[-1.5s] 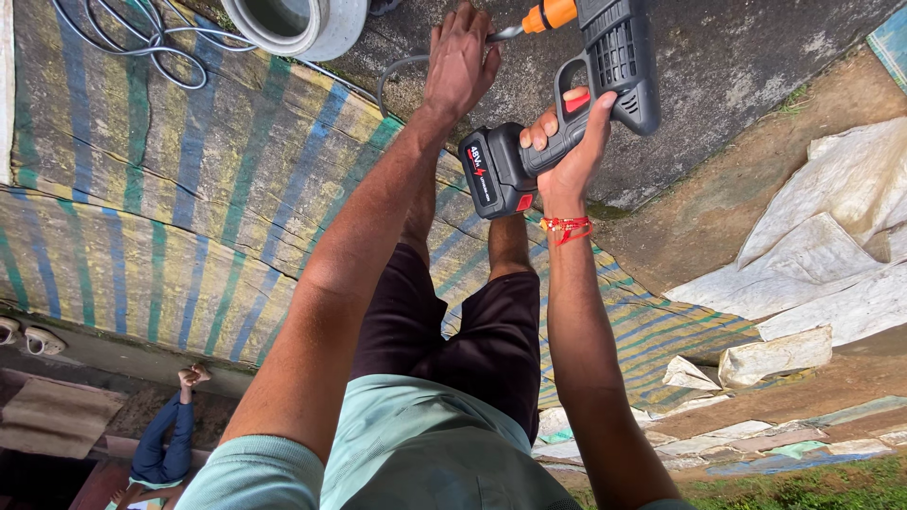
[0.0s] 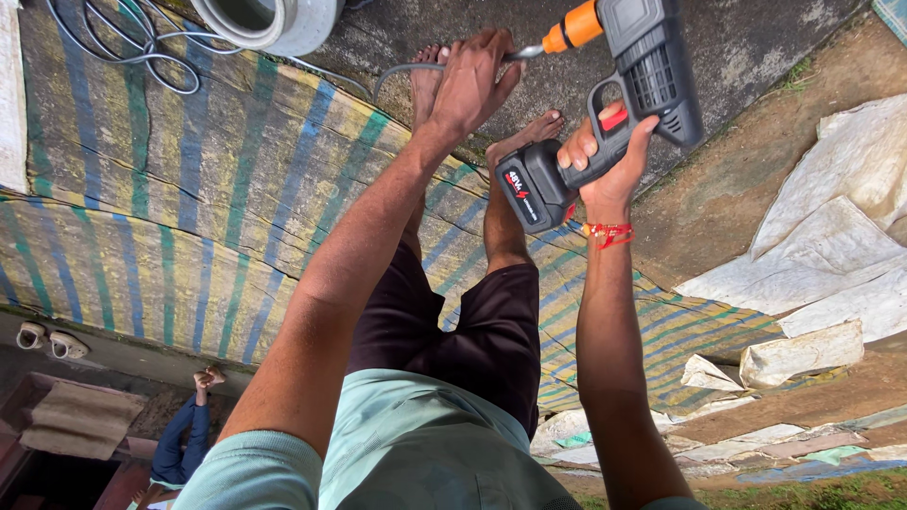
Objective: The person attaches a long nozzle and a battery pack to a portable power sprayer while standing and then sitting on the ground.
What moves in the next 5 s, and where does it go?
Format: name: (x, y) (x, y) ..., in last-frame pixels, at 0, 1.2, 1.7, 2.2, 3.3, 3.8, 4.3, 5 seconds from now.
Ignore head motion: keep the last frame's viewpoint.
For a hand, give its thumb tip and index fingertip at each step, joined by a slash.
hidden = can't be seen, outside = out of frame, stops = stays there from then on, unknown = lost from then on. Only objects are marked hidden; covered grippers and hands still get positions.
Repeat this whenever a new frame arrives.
grey cordless power sprayer with battery: (638, 92) (649, 82) (647, 86) (693, 91) (661, 70) (640, 63) (618, 61) (631, 79)
thin grey hose: (376, 92) (362, 96) (362, 91) (366, 56) (371, 90) (358, 95) (365, 83) (372, 85)
left hand: (515, 68)/(505, 52) (531, 61)/(514, 50) (527, 65)/(511, 53) (564, 61)/(550, 40) (543, 48)/(525, 32) (521, 38)/(506, 23) (497, 21)/(489, 22) (516, 50)/(509, 29)
right hand: (662, 123)/(608, 119) (672, 106)/(620, 106) (670, 116)/(617, 114) (711, 125)/(654, 120) (685, 86)/(630, 87) (668, 74)/(610, 75) (661, 43)/(601, 55) (655, 104)/(603, 97)

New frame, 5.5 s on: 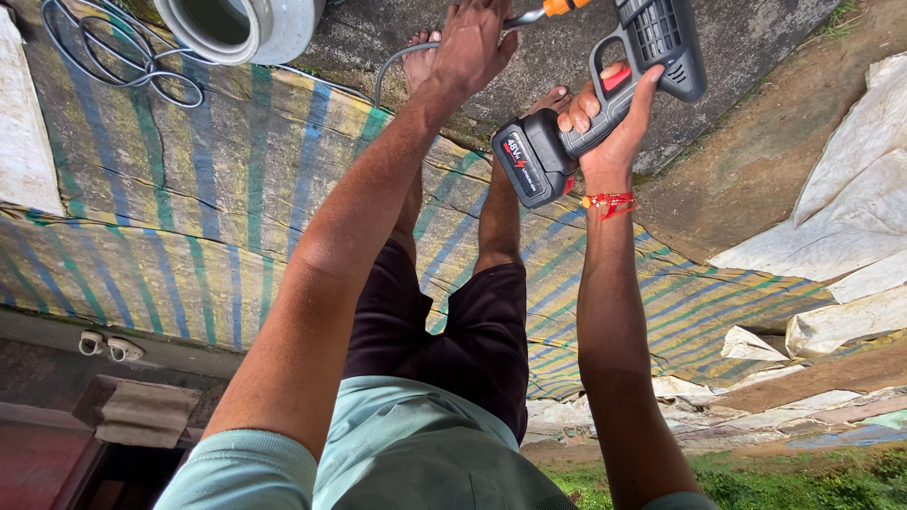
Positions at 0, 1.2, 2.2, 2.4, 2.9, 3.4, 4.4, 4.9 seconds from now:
left hand: (509, 33)/(502, 13) (448, 488)/(462, 449) (410, 493)/(474, 449) (405, 499)/(480, 454) (409, 501)/(511, 444) (454, 269)/(434, 239) (414, 288)/(371, 235) (416, 286)/(373, 234)

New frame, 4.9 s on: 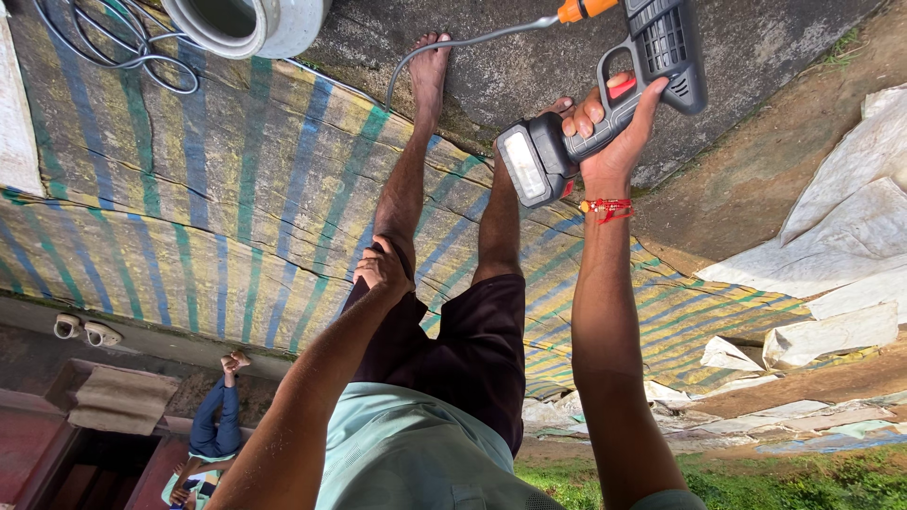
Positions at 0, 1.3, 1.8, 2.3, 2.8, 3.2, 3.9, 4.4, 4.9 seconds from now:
grey cordless power sprayer with battery: (651, 60) (647, 51) (641, 50) (645, 52) (647, 42) (638, 45) (632, 39) stops
right hand: (667, 90)/(616, 87) (665, 83)/(613, 79) (661, 82)/(609, 80) (664, 82)/(610, 81) (665, 73)/(609, 70) (656, 76)/(603, 76) (652, 69)/(599, 71) (657, 57)/(598, 58) (654, 60)/(596, 61)

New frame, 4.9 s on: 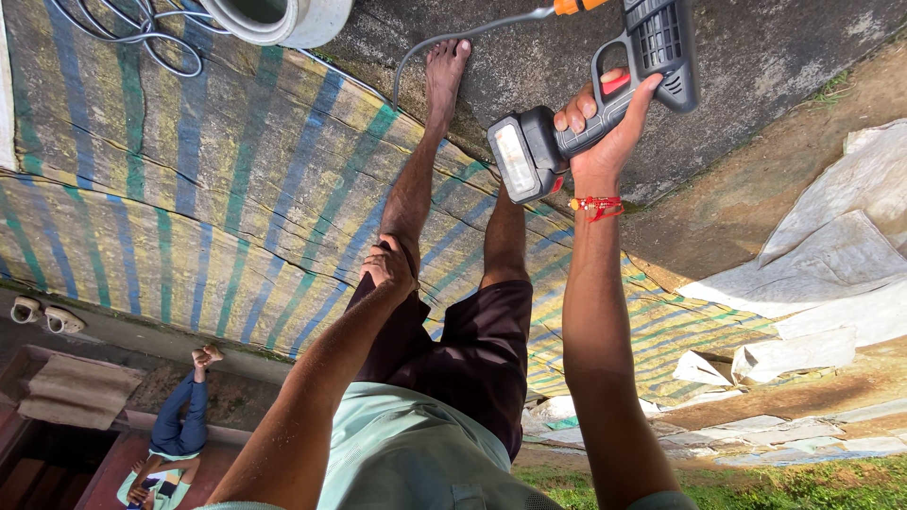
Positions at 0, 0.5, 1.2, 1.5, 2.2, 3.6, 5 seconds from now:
grey cordless power sprayer with battery: (648, 58) (632, 62) (640, 77) (629, 83) (602, 46) (581, 5) (578, 114)
right hand: (664, 85)/(609, 81) (650, 91)/(599, 89) (652, 108)/(605, 102) (645, 115)/(598, 111) (620, 78)/(571, 75) (603, 34)/(549, 37) (587, 145)/(549, 138)

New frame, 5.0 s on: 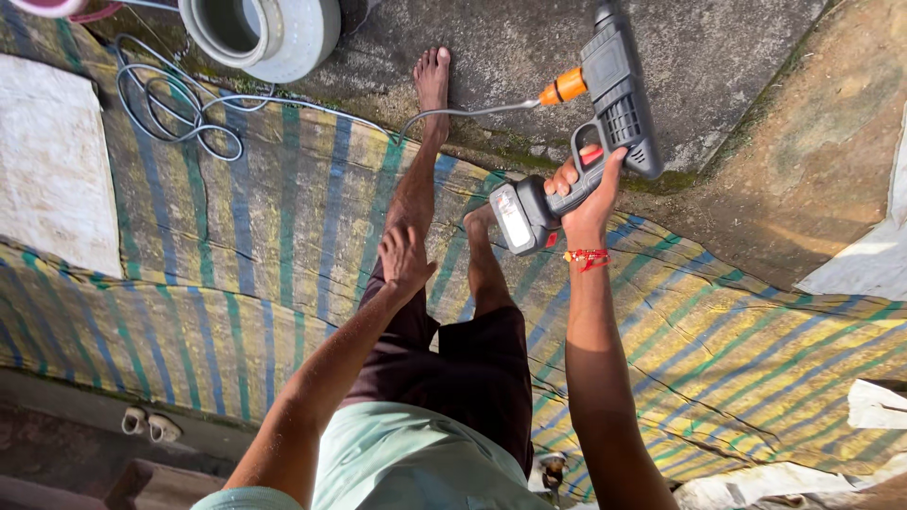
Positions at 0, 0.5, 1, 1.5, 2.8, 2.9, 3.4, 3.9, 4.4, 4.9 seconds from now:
grey cordless power sprayer with battery: (615, 125) (592, 149) (583, 166) (587, 173) (585, 159) (583, 158) (581, 151) (576, 148) (582, 140) (581, 129)
left hand: (440, 262)/(408, 221) (486, 189)/(508, 189) (470, 192)/(490, 191) (470, 192)/(487, 191) (468, 186)/(484, 185) (467, 186)/(484, 184) (466, 186)/(482, 182) (469, 187)/(484, 183) (472, 180)/(487, 177) (472, 177)/(488, 174)
right hand: (630, 154)/(588, 153) (604, 179)/(562, 173) (592, 200)/(548, 185) (593, 207)/(549, 189) (592, 191)/(547, 177) (591, 193)/(547, 176) (587, 186)/(543, 173) (587, 176)/(544, 165) (591, 176)/(548, 164) (595, 153)/(549, 144)

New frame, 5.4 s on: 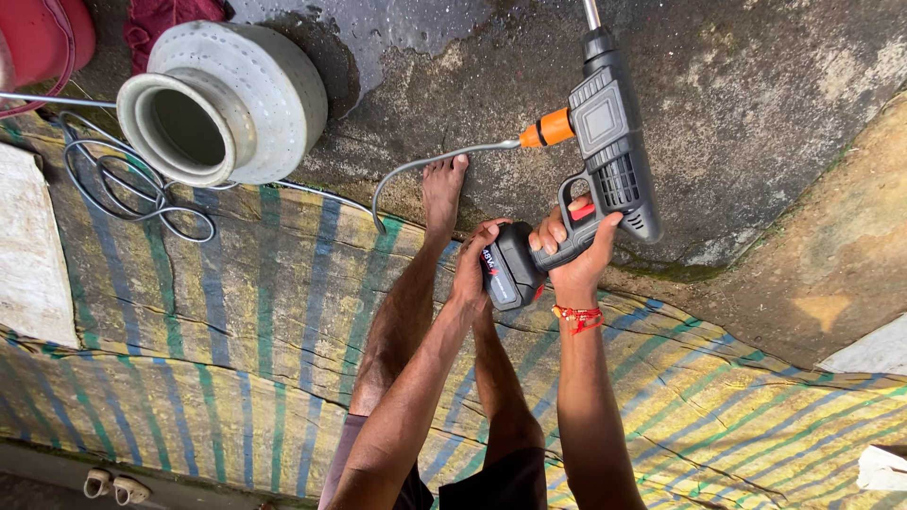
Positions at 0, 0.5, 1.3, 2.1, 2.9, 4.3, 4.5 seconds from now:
grey cordless power sprayer with battery: (609, 180) (608, 179) (608, 177) (616, 172) (614, 169) (602, 159) (605, 159)

